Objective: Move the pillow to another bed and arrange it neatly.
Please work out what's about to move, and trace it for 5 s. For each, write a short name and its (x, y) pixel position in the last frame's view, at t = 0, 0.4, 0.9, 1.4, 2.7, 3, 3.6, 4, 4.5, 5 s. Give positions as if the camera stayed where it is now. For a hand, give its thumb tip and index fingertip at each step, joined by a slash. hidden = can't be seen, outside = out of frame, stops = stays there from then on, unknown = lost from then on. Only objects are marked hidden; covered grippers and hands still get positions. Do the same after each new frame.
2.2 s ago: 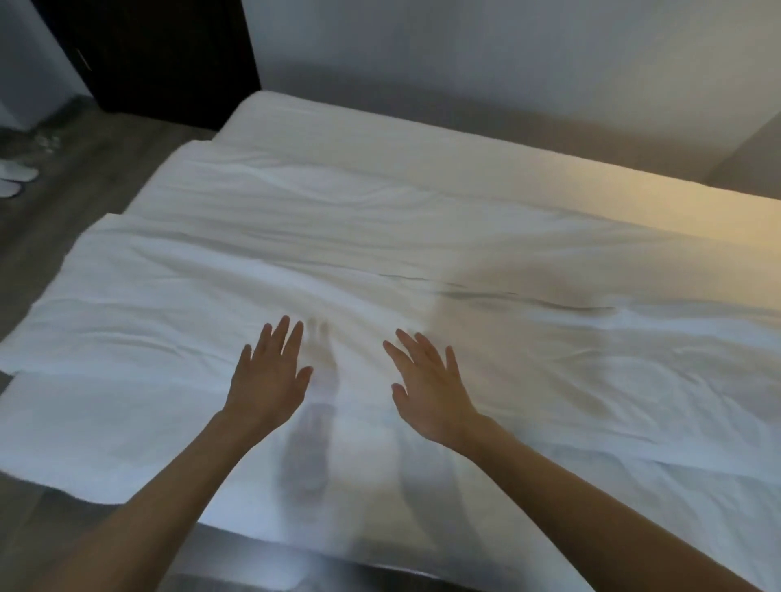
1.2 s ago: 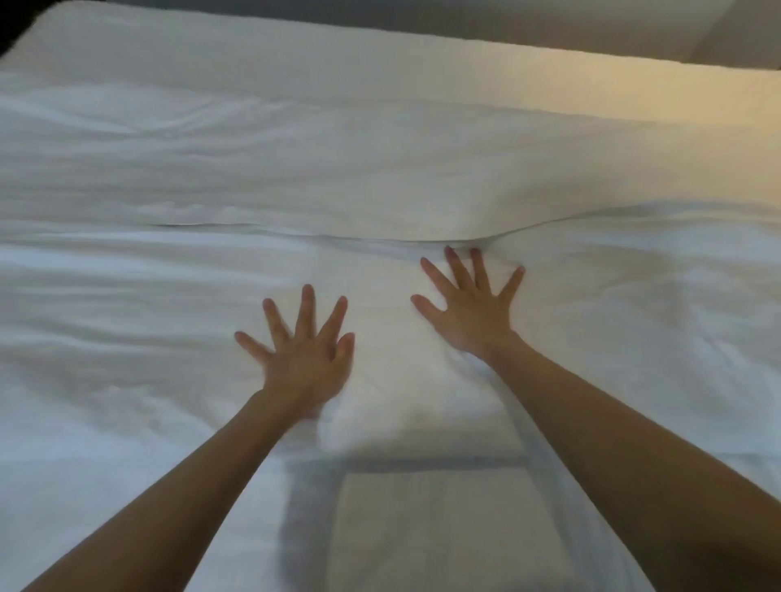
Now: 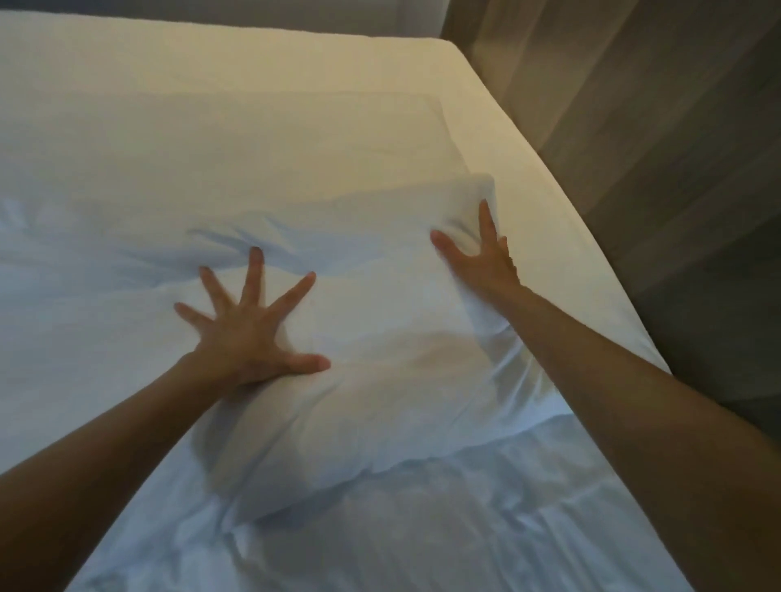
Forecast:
white duvet: (232, 275) (244, 270) (200, 297) outside outside outside outside stops
left hand: (329, 364)/(309, 273) (327, 357)/(309, 277) (247, 344)/(252, 305) outside outside outside unknown
right hand: (431, 230)/(486, 201) (423, 242)/(480, 228) (381, 216)/(438, 197) outside/(8, 56) outside outside outside outside outside outside

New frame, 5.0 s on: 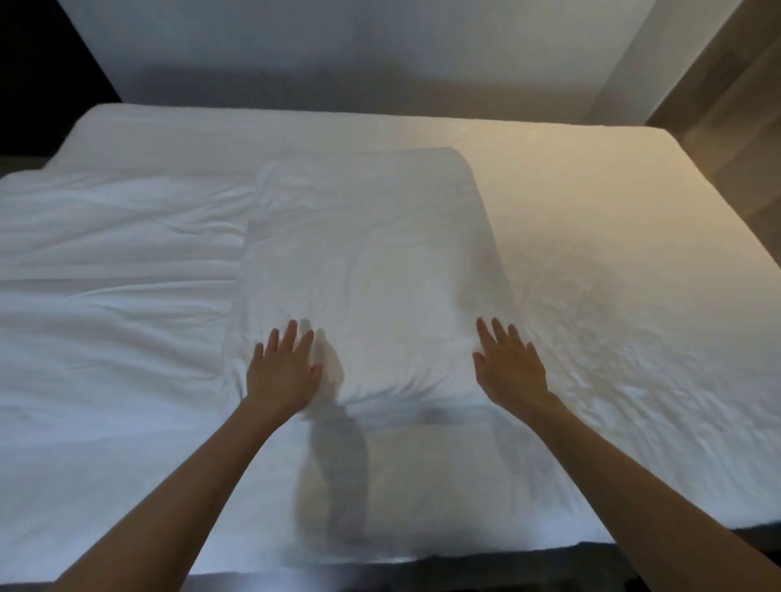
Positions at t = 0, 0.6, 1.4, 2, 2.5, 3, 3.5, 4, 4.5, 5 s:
left hand: (319, 357)/(308, 322) (256, 476)/(241, 365) unknown
right hand: (477, 348)/(482, 315) (474, 486)/(452, 386) unknown

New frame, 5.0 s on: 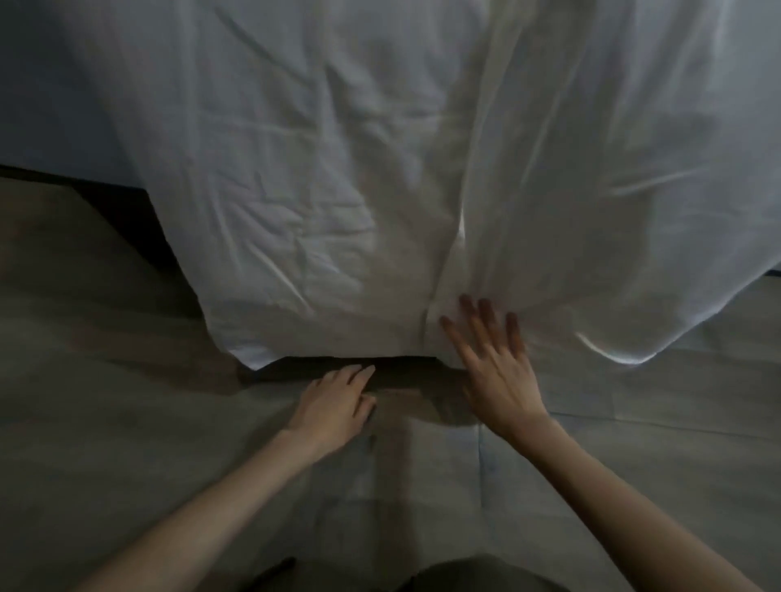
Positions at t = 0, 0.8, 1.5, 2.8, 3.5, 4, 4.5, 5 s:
white duvet: (439, 159) (425, 243) (435, 230) (425, 247) hidden hidden hidden outside
left hand: (375, 391)/(372, 356) (369, 374)/(374, 373) (399, 350)/(400, 339) (447, 396)/(447, 388) unknown
right hand: (467, 380)/(448, 314) (418, 397)/(425, 335) (468, 275)/(456, 265) (455, 352)/(449, 318) unknown

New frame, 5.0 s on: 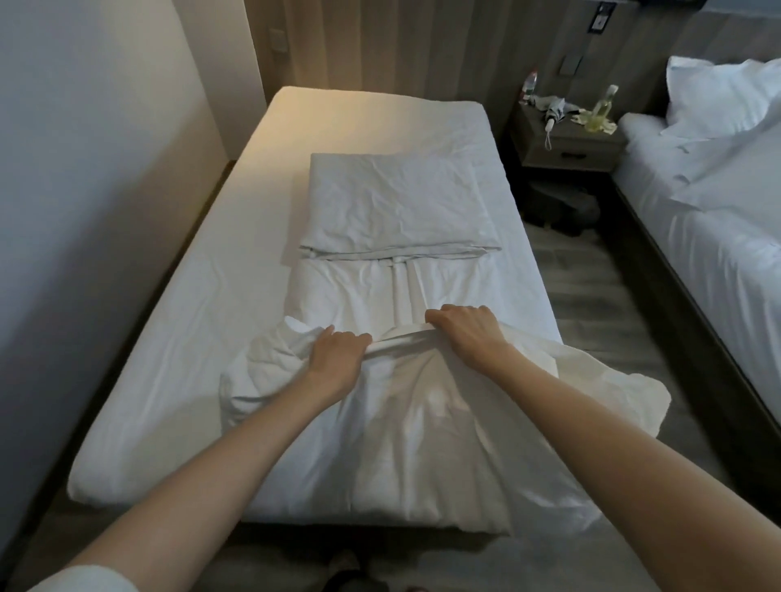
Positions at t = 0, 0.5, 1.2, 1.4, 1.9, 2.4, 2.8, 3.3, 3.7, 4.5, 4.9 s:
white duvet: (403, 336) (399, 292) (400, 262) (397, 269) (397, 269) (397, 269) (397, 269) (397, 269) (397, 270) (394, 288) (394, 288)
left hand: (343, 353)/(362, 337) (333, 254)/(350, 241) (343, 237)/(350, 226) (355, 260)/(360, 246) (411, 292)/(403, 282) (429, 290)/(423, 275) (449, 308)/(440, 294) (455, 305)/(449, 287) (482, 313)/(475, 289) (461, 305)/(455, 291) (453, 322)/(449, 303)
right hand: (452, 326)/(437, 323) (418, 235)/(411, 235) (421, 232)/(402, 218) (413, 261)/(403, 244) (447, 282)/(453, 261) (471, 275)/(473, 260) (471, 303)/(468, 290) (492, 274)/(502, 266) (507, 268)/(503, 273) (484, 318)/(481, 300) (479, 319)/(479, 301)

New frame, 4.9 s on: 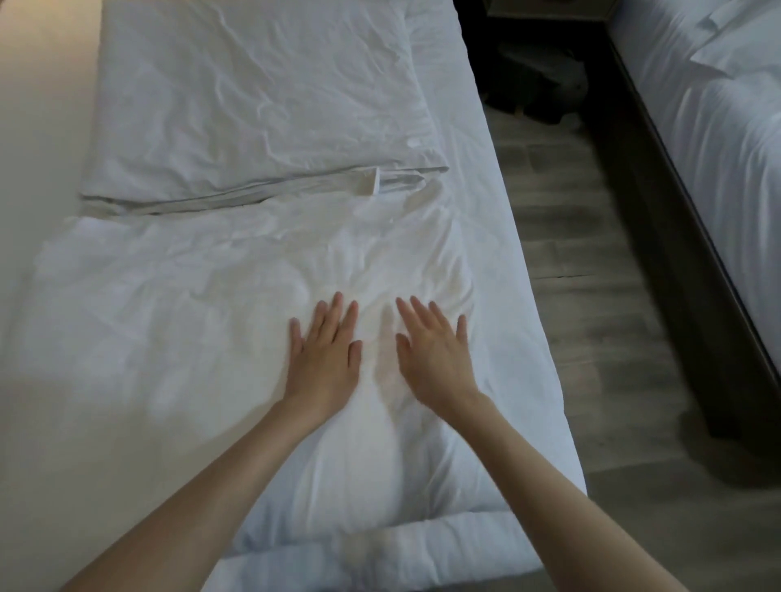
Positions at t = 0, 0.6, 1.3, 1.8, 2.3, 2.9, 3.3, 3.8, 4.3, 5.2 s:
left hand: (358, 336)/(351, 298) (330, 391)/(344, 362) (136, 342)/(139, 305) (203, 358)/(194, 323) (334, 428)/(327, 386) (322, 520)/(305, 443) outside unknown
right hand: (402, 331)/(402, 294) (417, 373)/(406, 346) (240, 340)/(243, 296) (258, 366)/(250, 322) (434, 394)/(443, 357) (432, 481)/(429, 415) outside unknown

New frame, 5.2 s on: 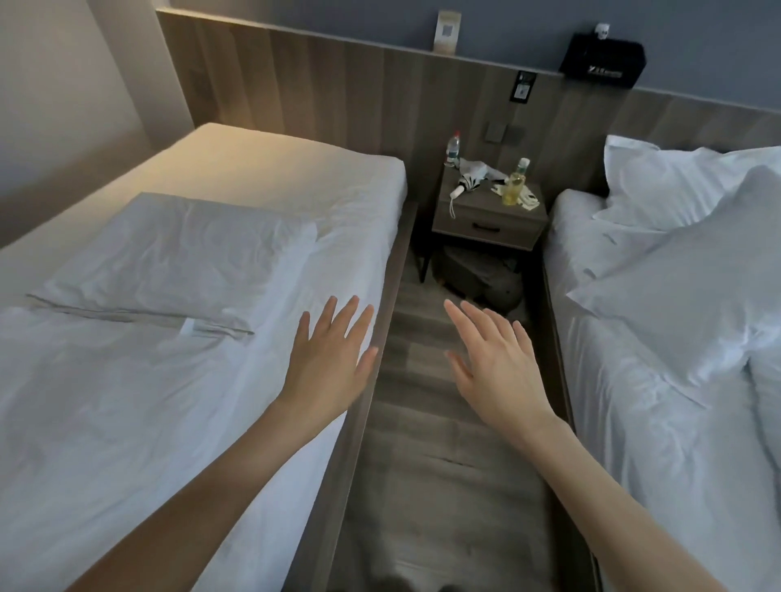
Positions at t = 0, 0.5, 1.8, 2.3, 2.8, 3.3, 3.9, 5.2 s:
white duvet: (134, 342) (134, 342) (134, 342) (134, 342) (188, 317) (186, 300) (187, 293) (149, 276)
left hand: (379, 344)/(371, 300) (361, 227)/(337, 217) (190, 214)/(157, 207) (167, 261)/(135, 274) (166, 264)/(122, 294) (160, 254)/(126, 272) (182, 253)/(158, 262) (162, 174)/(131, 185)
right hand: (451, 354)/(454, 303) (410, 213)/(400, 186) (243, 162)/(231, 153) (214, 213)/(211, 199) (217, 226)/(219, 216) (220, 191)/(234, 195) (220, 212)/(232, 208) (112, 148)/(117, 151)

